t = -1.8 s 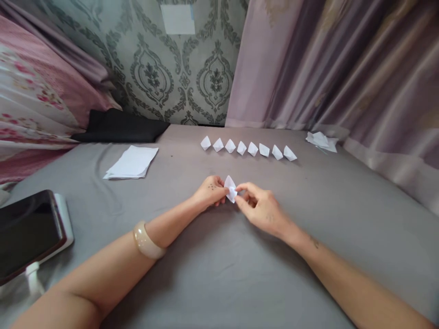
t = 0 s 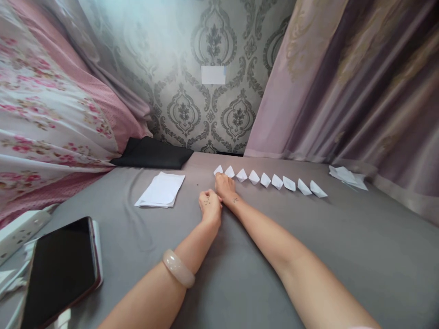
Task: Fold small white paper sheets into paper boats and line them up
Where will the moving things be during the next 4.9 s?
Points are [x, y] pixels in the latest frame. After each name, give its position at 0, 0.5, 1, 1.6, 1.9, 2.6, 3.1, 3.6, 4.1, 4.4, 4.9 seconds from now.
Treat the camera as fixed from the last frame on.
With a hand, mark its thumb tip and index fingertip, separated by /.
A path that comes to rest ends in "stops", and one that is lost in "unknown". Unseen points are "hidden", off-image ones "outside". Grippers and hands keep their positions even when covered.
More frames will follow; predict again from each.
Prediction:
white paper sheet: [161, 189] [161, 189] [161, 189] [161, 189] [161, 189] [161, 189] [161, 189] [166, 188] [167, 187] [167, 187] [218, 171]
right hand: [219, 180]/[217, 179] [220, 179]/[217, 178] [218, 179]/[217, 177] [217, 181]/[218, 175] [224, 194]/[221, 187] [267, 267]/[255, 261] [269, 268]/[256, 262] [269, 268]/[256, 263] [269, 268]/[255, 262] [269, 267]/[255, 261] [275, 263]/[262, 262]

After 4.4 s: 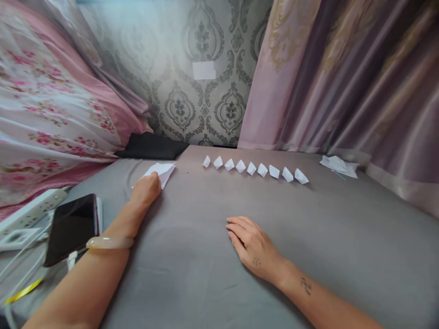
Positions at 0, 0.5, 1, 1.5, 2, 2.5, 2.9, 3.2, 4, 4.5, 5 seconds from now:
white paper sheet: [159, 173] [196, 156] [229, 200] [243, 213] [239, 216] [240, 208] [240, 208] [240, 209] [239, 209] [240, 210] [243, 212]
left hand: [159, 180]/[157, 180] [183, 175]/[186, 168] [230, 223]/[227, 225] [245, 253]/[247, 220] [215, 225]/[236, 223] [230, 209]/[223, 218] [229, 207]/[222, 216] [230, 208]/[221, 216] [228, 213]/[239, 207] [229, 210]/[229, 212] [233, 211]/[236, 209]
right hand: [233, 234]/[224, 230] [237, 230]/[228, 230] [251, 225]/[243, 214] [259, 230]/[239, 220] [257, 231]/[239, 222] [253, 214]/[252, 224] [254, 214]/[258, 225] [254, 214]/[260, 225] [256, 221]/[239, 206] [252, 206]/[249, 206] [252, 208]/[253, 207]

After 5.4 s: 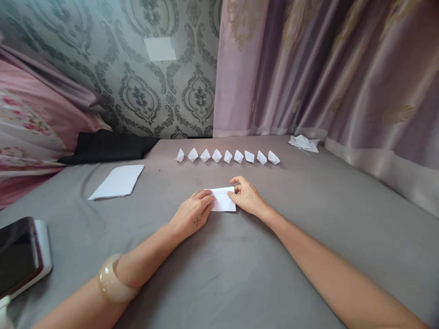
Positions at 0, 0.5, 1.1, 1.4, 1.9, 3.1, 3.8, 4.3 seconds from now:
white paper sheet: [221, 199] [218, 187] [216, 194] [218, 198] [218, 193] stops
left hand: [211, 203]/[216, 201] [208, 204]/[220, 194] [204, 203]/[217, 197] [209, 208]/[218, 207] [210, 197]/[209, 202] [209, 192]/[206, 201] [209, 193]/[205, 202] [212, 201]/[215, 203]
right hand: [231, 193]/[229, 184] [227, 201]/[224, 191] [232, 203]/[220, 187] [233, 208]/[219, 205] [227, 194]/[227, 204] [226, 192]/[231, 201] [226, 192]/[232, 200] [227, 196]/[219, 200]

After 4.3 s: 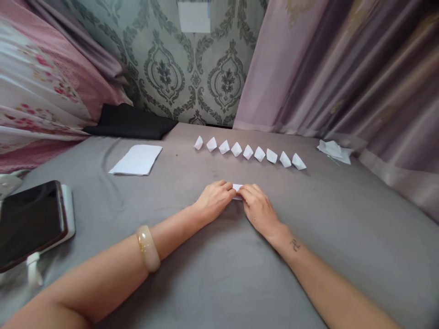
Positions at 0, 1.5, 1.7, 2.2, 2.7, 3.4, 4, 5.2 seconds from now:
white paper sheet: [237, 190] [236, 191] [238, 189] [239, 190] [233, 190] [229, 191] [225, 190] [226, 189]
left hand: [228, 198]/[230, 201] [228, 193]/[222, 192] [227, 191]/[223, 191] [228, 196]/[231, 196] [229, 192]/[226, 182] [218, 197]/[223, 197] [223, 202]/[223, 208] [224, 199]/[221, 203]
right hand: [245, 196]/[236, 198] [245, 201]/[246, 205] [246, 198]/[248, 197] [246, 195]/[240, 191] [243, 201]/[232, 199] [241, 207]/[230, 204] [239, 195]/[235, 200] [238, 192]/[240, 200]

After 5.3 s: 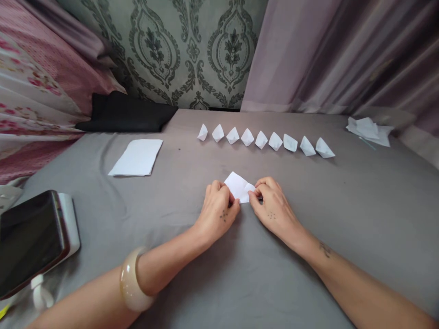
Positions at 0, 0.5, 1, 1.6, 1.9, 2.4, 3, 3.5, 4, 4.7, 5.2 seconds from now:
white paper sheet: [239, 187] [239, 186] [242, 187] [240, 189] [238, 189] [244, 189] [250, 188] [252, 188] [251, 188] [250, 187] [250, 185]
left hand: [236, 200]/[233, 204] [234, 200]/[244, 198] [236, 199]/[245, 192] [227, 185]/[224, 189] [227, 189]/[224, 184] [234, 211]/[242, 199] [246, 199]/[244, 202] [247, 190]/[243, 193] [246, 190]/[241, 192] [243, 186]/[237, 188] [244, 184]/[239, 185]
right hand: [253, 192]/[255, 200] [253, 193]/[256, 199] [244, 215]/[237, 205] [245, 210]/[247, 202] [250, 198]/[248, 194] [261, 203]/[246, 199] [271, 214]/[250, 207] [271, 213]/[252, 208] [274, 216]/[249, 206] [267, 212]/[248, 209] [266, 206]/[250, 207]

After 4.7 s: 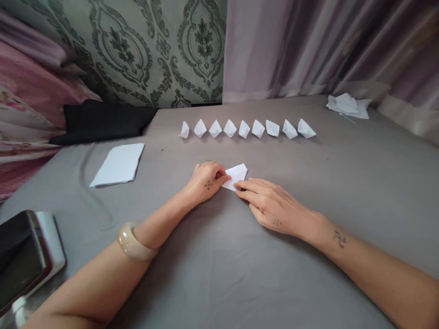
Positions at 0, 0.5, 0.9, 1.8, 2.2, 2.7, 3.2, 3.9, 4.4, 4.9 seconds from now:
left hand: [229, 177]/[223, 180] [229, 175]/[225, 177] [237, 205]/[233, 186] [221, 179]/[223, 178] [225, 185]/[226, 187] [224, 192]/[231, 188] [225, 188]/[221, 197] [225, 179]/[220, 180] [234, 183]/[229, 184] [229, 188]/[224, 191]
right hand: [253, 199]/[235, 198] [252, 192]/[237, 196] [249, 195]/[236, 197] [246, 197]/[236, 198] [247, 194]/[239, 197] [246, 190]/[230, 183] [247, 180]/[243, 182] [242, 175]/[234, 159] [248, 181]/[245, 182] [251, 183]/[251, 188]

